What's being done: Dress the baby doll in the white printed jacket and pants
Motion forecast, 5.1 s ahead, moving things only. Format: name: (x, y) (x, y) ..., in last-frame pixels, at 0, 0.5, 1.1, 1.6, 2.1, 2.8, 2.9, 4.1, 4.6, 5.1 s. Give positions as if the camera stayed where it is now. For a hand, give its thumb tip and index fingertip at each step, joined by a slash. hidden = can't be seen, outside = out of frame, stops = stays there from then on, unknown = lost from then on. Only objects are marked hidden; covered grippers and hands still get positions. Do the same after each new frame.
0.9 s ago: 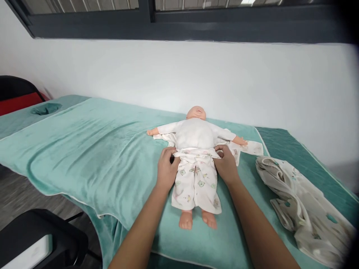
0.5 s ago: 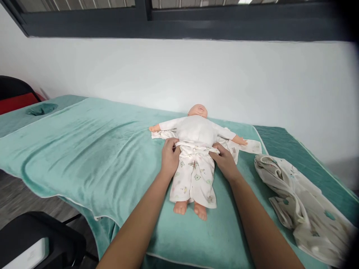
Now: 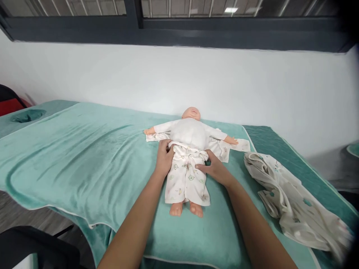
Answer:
white printed baby pants: (188, 173) (188, 172) (188, 176) (189, 179) (187, 179) (187, 177) (187, 177) (188, 188) (191, 227) hidden
left hand: (173, 145)/(174, 144) (174, 143)/(174, 143) (174, 160)/(176, 162) (182, 165)/(176, 160) (181, 162)/(177, 157) (178, 179)/(176, 177) (181, 187)/(176, 176) (177, 200)/(176, 187) (176, 235)/(175, 219) unknown
right hand: (196, 164)/(200, 157) (197, 154)/(206, 159) (201, 154)/(203, 157) (201, 167)/(203, 169) (191, 201)/(198, 174) (192, 177)/(198, 167) (192, 177)/(198, 167) (195, 199)/(199, 185) (208, 240)/(203, 211) unknown

